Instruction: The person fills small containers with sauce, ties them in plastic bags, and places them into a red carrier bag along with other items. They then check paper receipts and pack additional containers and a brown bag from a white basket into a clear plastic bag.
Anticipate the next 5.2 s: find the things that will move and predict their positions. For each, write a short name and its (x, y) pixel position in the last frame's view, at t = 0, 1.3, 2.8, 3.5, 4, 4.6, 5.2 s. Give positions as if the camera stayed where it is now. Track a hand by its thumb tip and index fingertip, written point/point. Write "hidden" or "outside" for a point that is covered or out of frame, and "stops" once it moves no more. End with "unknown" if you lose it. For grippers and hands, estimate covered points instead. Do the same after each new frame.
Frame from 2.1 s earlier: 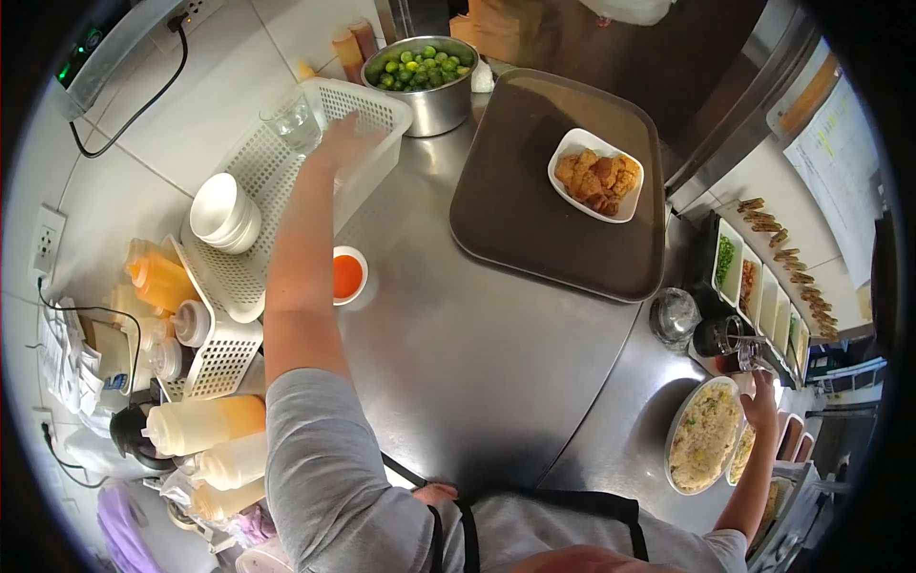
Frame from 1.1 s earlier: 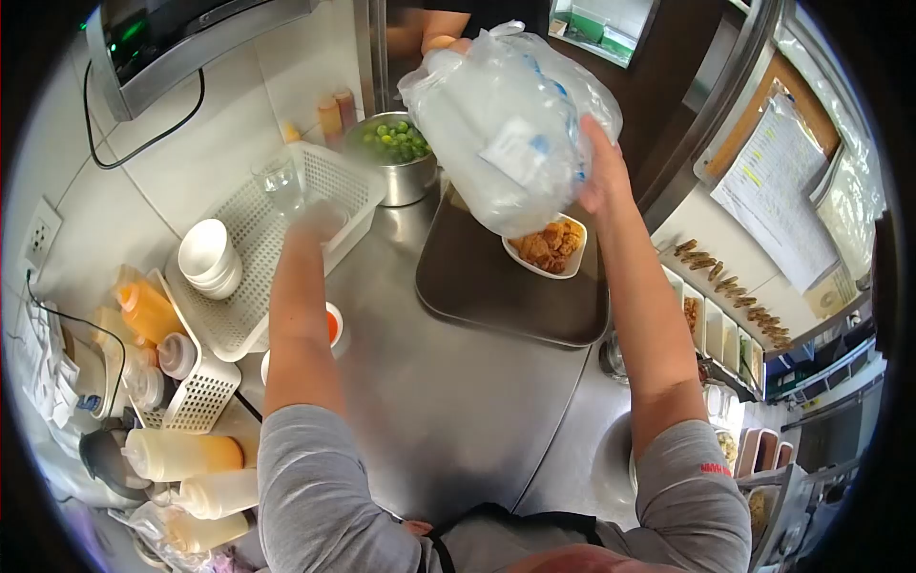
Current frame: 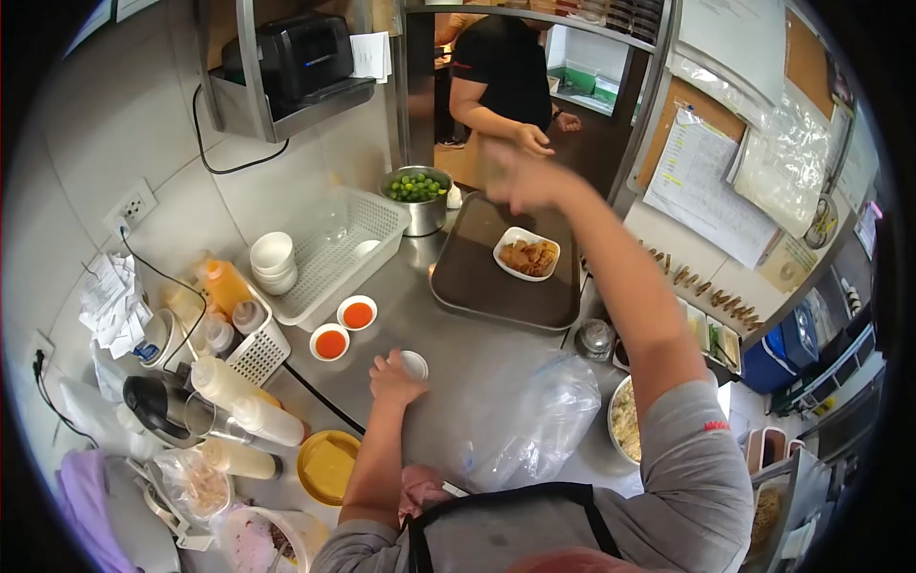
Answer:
large clear plastic bag of cups with blue print: (537, 423) (537, 423) (480, 418) (494, 434) (503, 437) (509, 426) (512, 424)
small white sauce dish: (409, 367) (372, 343) stops
small white sauce dish: (408, 371) (344, 379) stops
left hand: (425, 387)/(395, 350) (383, 377)/(349, 357) (468, 435)/(472, 427) (494, 446)/(504, 434) (493, 436)/(501, 422) (489, 435)/(493, 420) (488, 432)/(493, 417)
right hand: (498, 198)/(489, 161) (404, 353)/(395, 346) (499, 448)/(502, 440) (506, 275)/(497, 216) (377, 206)/(361, 196) (458, 88)/(458, 59) (438, 60)/(452, 33)

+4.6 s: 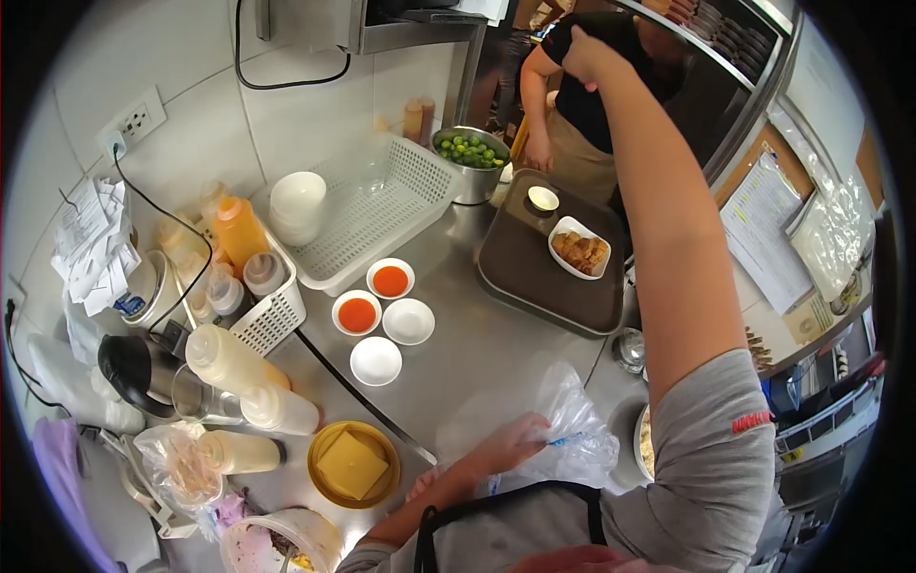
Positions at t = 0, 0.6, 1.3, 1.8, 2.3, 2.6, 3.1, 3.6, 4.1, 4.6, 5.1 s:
large clear plastic bag of cups with blue print: (551, 433) (555, 431) (551, 431) (550, 421) (554, 421) (556, 420) (554, 419) (561, 418) (554, 419) (522, 480) (522, 480)
red and yellow sauce packets: hidden hidden hidden hidden hidden (644, 155) (480, 207) (524, 144) (593, 123) (496, 451) outside
left hand: (543, 446)/(546, 428) (544, 444)/(547, 426) (540, 444)/(547, 425) (537, 442)/(550, 425) (526, 440)/(539, 421) (526, 440)/(539, 421) (528, 439)/(542, 418) (528, 439)/(541, 419) (525, 436)/(538, 417) (499, 447)/(483, 430) outside
right hand: (578, 59)/(581, 29) (588, 23)/(601, 2) (615, 65)/(627, 52) (655, 159)/(683, 141) (652, 161)/(686, 146) (639, 170)/(663, 134) (497, 226)/(501, 216) (534, 158)/(538, 153) (588, 147)/(591, 144) (514, 470)/(512, 455) outside

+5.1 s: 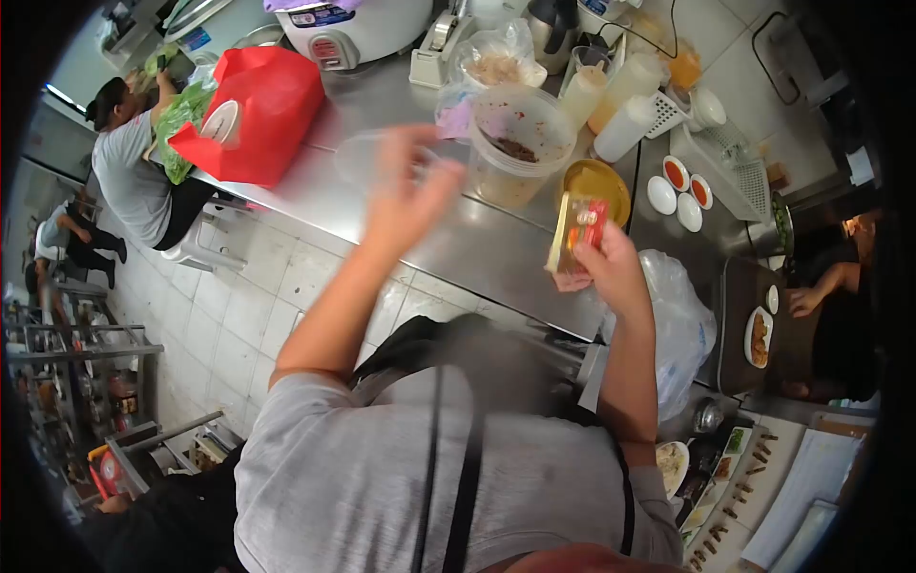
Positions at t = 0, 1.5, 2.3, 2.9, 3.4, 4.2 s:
large clear plastic bag of cups with blue print: (673, 327) (673, 327) (673, 327) (668, 336) (670, 335) (676, 355)
red and yellow sauce packets: (577, 235) (365, 158) (392, 157) (389, 129) stops
small clear plastic bag: (384, 160) (342, 149) (369, 138) (374, 101) stops
left hand: (455, 169)/(436, 138) (331, 135)/(334, 136) (399, 122)/(404, 124) (361, 97)/(342, 72) (580, 240)/(595, 227) (664, 349)/(665, 346)
right hand: (578, 247)/(573, 225) (338, 126)/(343, 102) (442, 135)/(445, 124) (662, 306)/(699, 309) (668, 316)/(678, 315) (655, 355)/(675, 348)

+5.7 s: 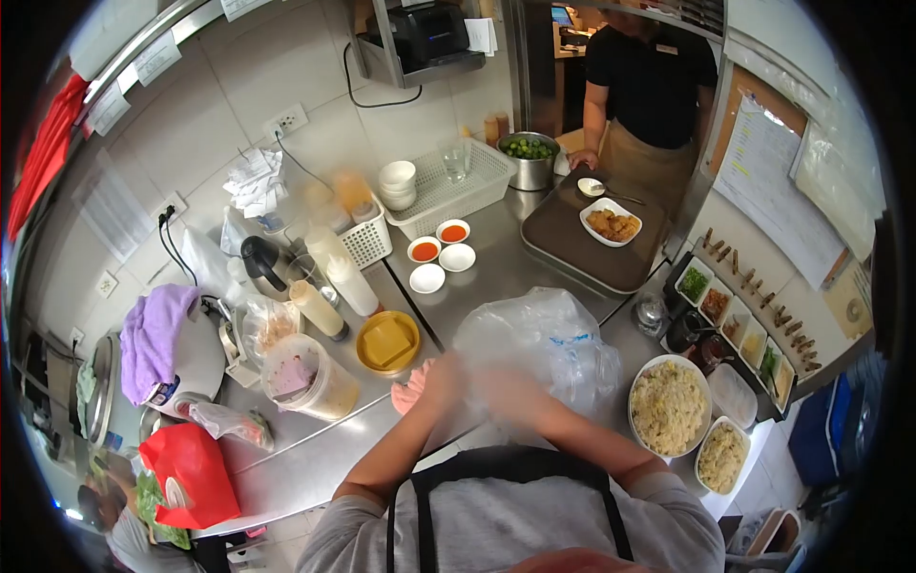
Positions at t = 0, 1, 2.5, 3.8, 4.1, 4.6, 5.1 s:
large clear plastic bag of cups with blue print: (537, 355) (539, 359) (539, 365) (536, 372) stops
left hand: (465, 371)/(461, 361) (478, 373)/(459, 349) (469, 353)/(473, 346) (485, 355)/(485, 352) (480, 352)/(479, 350) (474, 351)/(475, 345) (464, 345)/(469, 344)
right hand: (480, 395)/(477, 381) (483, 386)/(478, 367) (470, 376)/(472, 353) (483, 375)/(494, 344) (485, 372)/(495, 344) (490, 375)/(492, 343) (506, 343)/(514, 320)

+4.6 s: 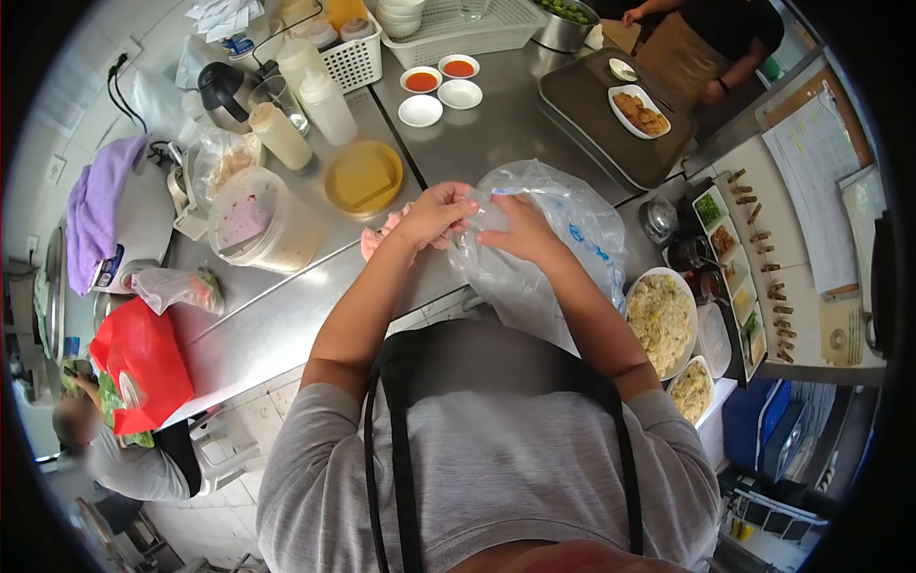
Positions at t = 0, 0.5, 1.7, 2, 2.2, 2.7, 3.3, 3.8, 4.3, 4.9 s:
large clear plastic bag of cups with blue print: (547, 246) (549, 254) (449, 235) stops
small clear plastic sauce cup: (475, 209) (483, 195) (159, 218) (188, 197) (197, 189) (219, 193) (219, 190) (206, 189) (192, 226) (193, 233)
metal spoon: hidden hidden (207, 258) (205, 241) (212, 235) (220, 240) (229, 245) (232, 252) (246, 195) (150, 265)
left hand: (477, 203)/(476, 196) (466, 193)/(470, 193) (166, 208)/(153, 203) (206, 195)/(176, 190) (216, 197)/(185, 178) (227, 207)/(208, 180) (226, 216)/(203, 181) (222, 207)/(193, 177) (208, 230)/(171, 201) (204, 244)/(186, 204)
right hand: (488, 236)/(495, 197) (522, 202)/(533, 177) (238, 231)/(231, 222) (238, 232)/(236, 228) (242, 226)/(244, 217) (250, 241)/(256, 232) (259, 241)/(263, 233) (266, 237)/(275, 233) (301, 151)/(305, 159) (206, 265)/(190, 258)

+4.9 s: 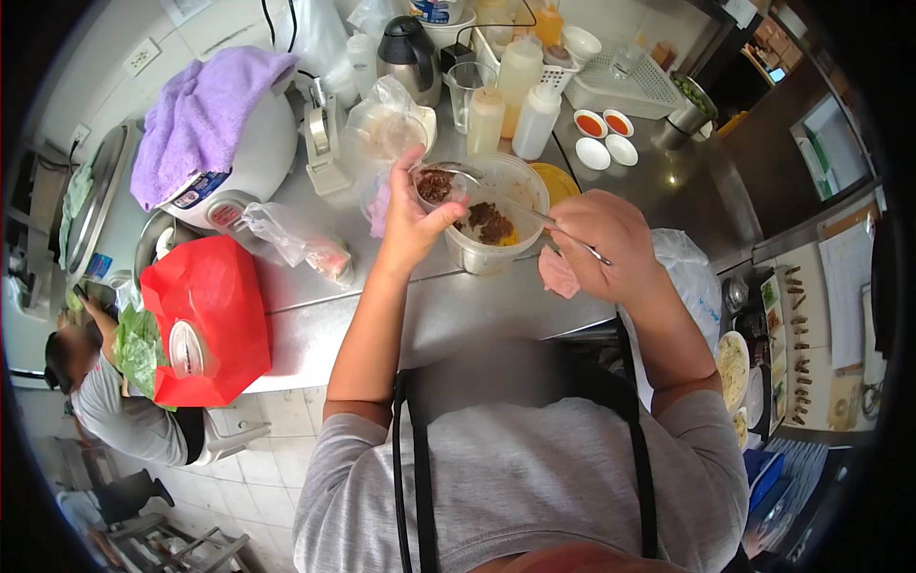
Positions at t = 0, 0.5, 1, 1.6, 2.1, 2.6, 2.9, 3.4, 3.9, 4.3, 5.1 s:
small clear plastic sauce cup: (435, 186) (435, 186) (479, 222) (365, 259) (136, 348) (141, 332) (130, 322) (122, 326) (139, 300) (178, 257) (278, 261)
metal spoon: (522, 209) (554, 179) hidden hidden hidden hidden (469, 223) stops
left hand: (466, 207)/(421, 149) (464, 206)/(420, 148) (506, 262)/(477, 192) (378, 277)/(342, 220) (112, 360)/(144, 338) (113, 343)/(141, 324) (107, 328)/(137, 317) (97, 329)/(124, 316) (115, 305)/(145, 290) (141, 263)/(171, 243) (259, 273)/(270, 260)
right hand: (553, 240)/(558, 226) (584, 208)/(588, 191) (480, 179)/(480, 175) (363, 239)/(373, 233) (131, 352)/(148, 334) (146, 341)/(154, 325) (134, 330)/(148, 314) (117, 327)/(138, 311) (143, 313)/(150, 295) (181, 269)/(186, 245) (281, 219)/(276, 242)

